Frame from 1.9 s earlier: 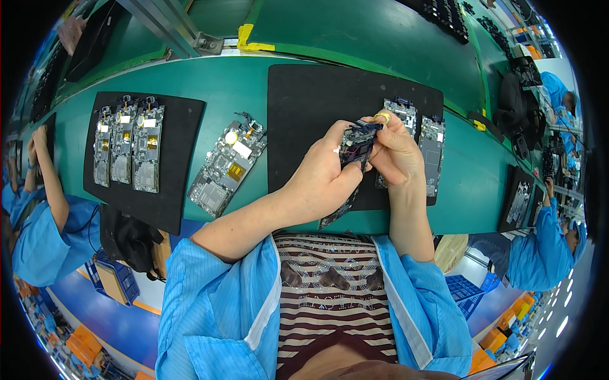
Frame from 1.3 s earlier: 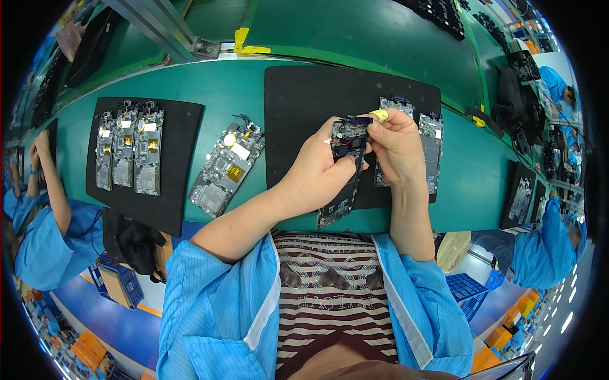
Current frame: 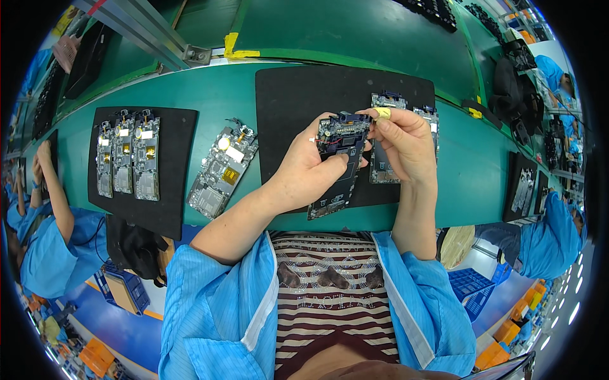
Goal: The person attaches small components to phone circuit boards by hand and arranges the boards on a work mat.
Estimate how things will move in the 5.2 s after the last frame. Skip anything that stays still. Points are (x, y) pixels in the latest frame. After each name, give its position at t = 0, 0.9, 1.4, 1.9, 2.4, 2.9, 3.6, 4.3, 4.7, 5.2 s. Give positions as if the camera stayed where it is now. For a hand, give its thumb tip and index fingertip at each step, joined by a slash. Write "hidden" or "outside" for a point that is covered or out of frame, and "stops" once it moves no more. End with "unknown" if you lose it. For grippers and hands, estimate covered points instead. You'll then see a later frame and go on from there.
phone circuit board: (338, 165) (340, 165) (340, 165) (338, 166) (333, 152) (316, 138) (405, 167) (461, 185) (511, 185) hidden
phone circuit board: (385, 142) (385, 142) (385, 142) (385, 142) (385, 142) (385, 142) (455, 178) (499, 194) (532, 197) hidden
phone circuit board: (428, 138) (428, 138) (428, 138) (428, 138) (428, 138) (428, 138) (478, 192) (511, 203) (538, 208) hidden
black work mat: (344, 135) (344, 135) (344, 135) (344, 135) (344, 135) (344, 135) (428, 170) (496, 200) (535, 203) (537, 204)
right hand: (381, 122)/(371, 110) (376, 123)/(371, 113) (375, 123)/(372, 111) (374, 123)/(372, 111) (388, 112)/(390, 90) (442, 153)/(442, 139) (480, 206)/(473, 189) (481, 232)/(490, 220) (519, 225)/(523, 214) (483, 156)/(490, 149)

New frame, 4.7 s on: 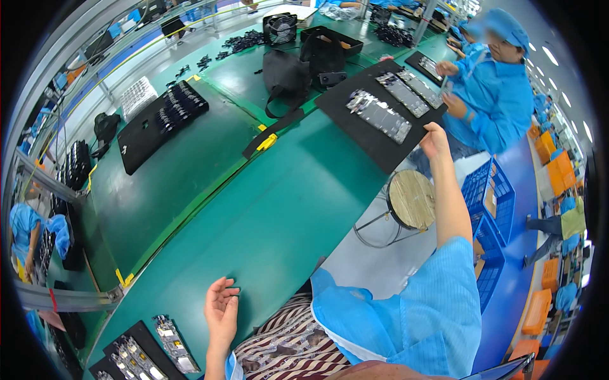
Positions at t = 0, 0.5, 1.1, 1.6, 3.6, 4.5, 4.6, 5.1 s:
black work mat: (154, 369) (154, 369) (161, 337) (165, 341) (200, 309) (201, 299) stops
phone circuit board: (175, 344) (175, 344) (175, 344) (175, 344) (140, 356) outside stops
phone circuit board: (124, 368) (124, 368) (137, 356) (137, 358) (186, 321) (184, 315) stops
phone circuit board: (134, 361) (134, 361) (145, 341) (145, 346) (186, 309) (172, 307) stops
phone circuit board: (146, 359) (146, 359) (162, 327) (163, 332) (207, 298) (195, 282) stops
left hand: (234, 298)/(223, 278) (222, 304)/(209, 291) (126, 370)/(127, 376) (130, 366)/(131, 379) (146, 357)/(139, 351) (178, 324)/(146, 318) (206, 312)/(162, 304) (199, 310)/(160, 302)
right hand: (424, 125)/(417, 113) (352, 123)/(350, 112) (344, 164)/(338, 144) (202, 307)/(202, 285) (191, 290)/(177, 265) (212, 285)/(197, 266) (207, 290)/(192, 272) (218, 282)/(202, 265)

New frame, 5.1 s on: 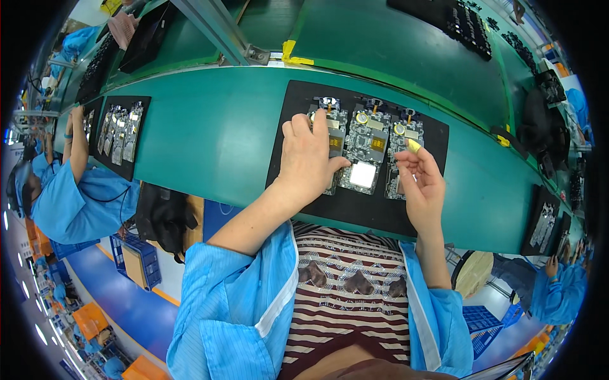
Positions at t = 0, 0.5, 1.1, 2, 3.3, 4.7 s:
phone circuit board: (327, 144) (301, 139) (339, 185) (343, 188) (343, 192) (299, 128)
phone circuit board: (365, 146) (365, 146) (365, 146) (365, 146) (365, 146) (361, 127)
left hand: (339, 160)/(320, 112) (309, 146)/(305, 118) (335, 180)/(335, 179) (340, 182)/(340, 178) (344, 177)/(343, 178) (337, 136)/(341, 124)
right hand: (402, 169)/(409, 144) (405, 169)/(409, 145) (375, 153)/(354, 145) (385, 168)/(369, 150) (377, 173)/(367, 165) (430, 161)/(444, 134)

